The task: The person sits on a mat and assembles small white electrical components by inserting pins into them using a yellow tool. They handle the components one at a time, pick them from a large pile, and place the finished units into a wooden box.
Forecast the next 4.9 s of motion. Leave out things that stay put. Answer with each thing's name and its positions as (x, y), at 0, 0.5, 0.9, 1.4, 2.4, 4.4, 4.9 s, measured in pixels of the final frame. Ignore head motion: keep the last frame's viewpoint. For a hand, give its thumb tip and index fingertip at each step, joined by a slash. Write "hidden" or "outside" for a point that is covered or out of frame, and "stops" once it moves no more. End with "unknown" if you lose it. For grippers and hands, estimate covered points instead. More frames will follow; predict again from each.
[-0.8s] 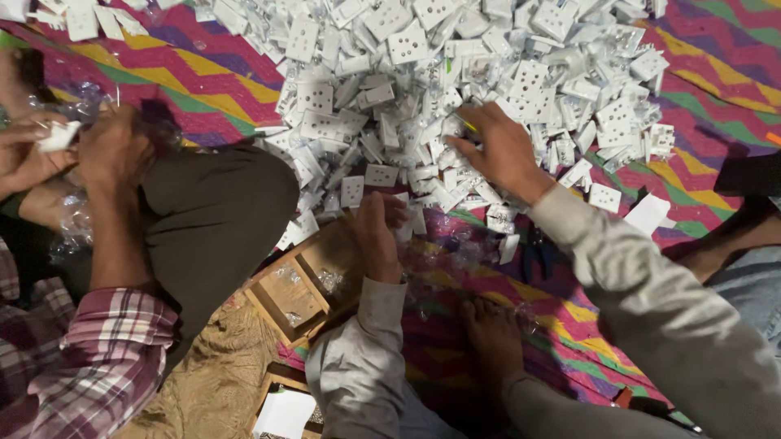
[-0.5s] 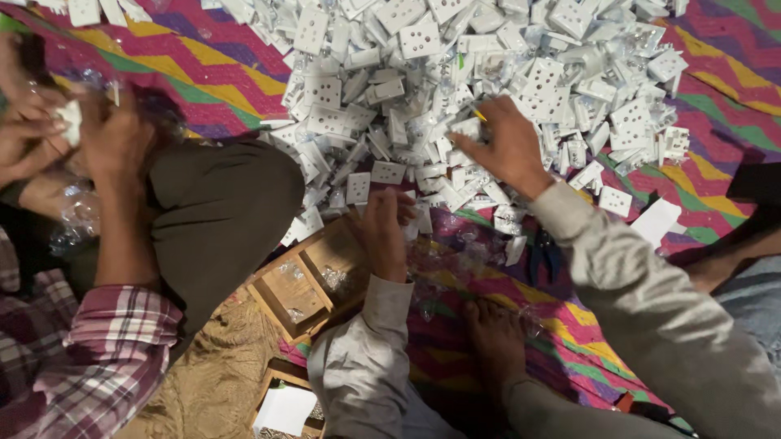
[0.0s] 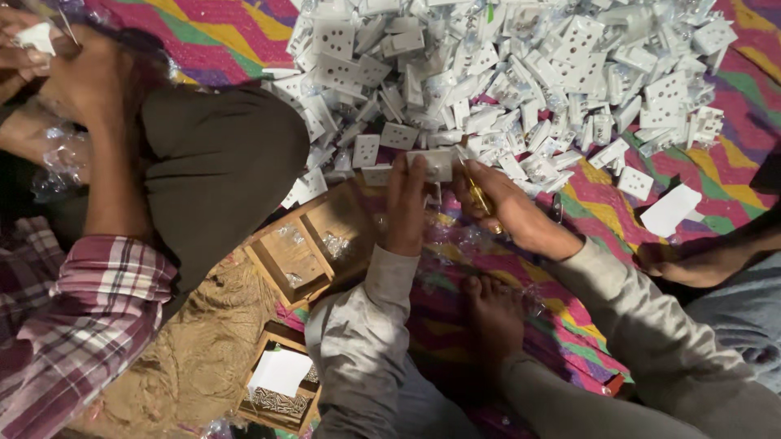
yellow screwdriver: (478, 195) (462, 205) (452, 199) (462, 208) (447, 198) hidden hidden
white electrical socket: (432, 165) (422, 185) (424, 184) (435, 189) (425, 186) hidden hidden
left hand: (419, 161)/(425, 154) (401, 162)/(404, 171) (403, 166)/(404, 176) (415, 175)/(428, 192) (411, 180)/(416, 189) (426, 183)/(425, 175) (458, 201)/(448, 185)
right hand: (474, 166)/(470, 197) (449, 206)/(444, 190) (449, 208)/(448, 196) (454, 206)/(471, 208) (445, 206)/(444, 185) (446, 228)/(451, 193) (451, 224)/(453, 204)

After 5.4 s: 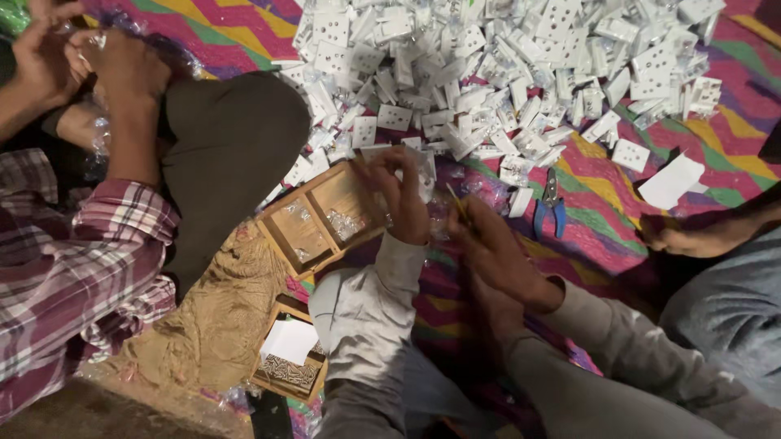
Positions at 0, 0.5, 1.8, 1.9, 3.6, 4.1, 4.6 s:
yellow screwdriver: (459, 205) (482, 184) (581, 223) hidden hidden hidden hidden
white electrical socket: (421, 173) (416, 180) (347, 320) (297, 359) hidden hidden outside
left hand: (417, 168)/(403, 155) (391, 156)/(402, 154) (363, 306)/(343, 304) (311, 343)/(292, 355) (335, 391)/(326, 385) (325, 408)/(318, 404) outside
right hand: (454, 230)/(457, 227) (472, 202)/(472, 193) (559, 212)/(559, 214) (554, 223)/(558, 226) (683, 127)/(709, 95) unknown

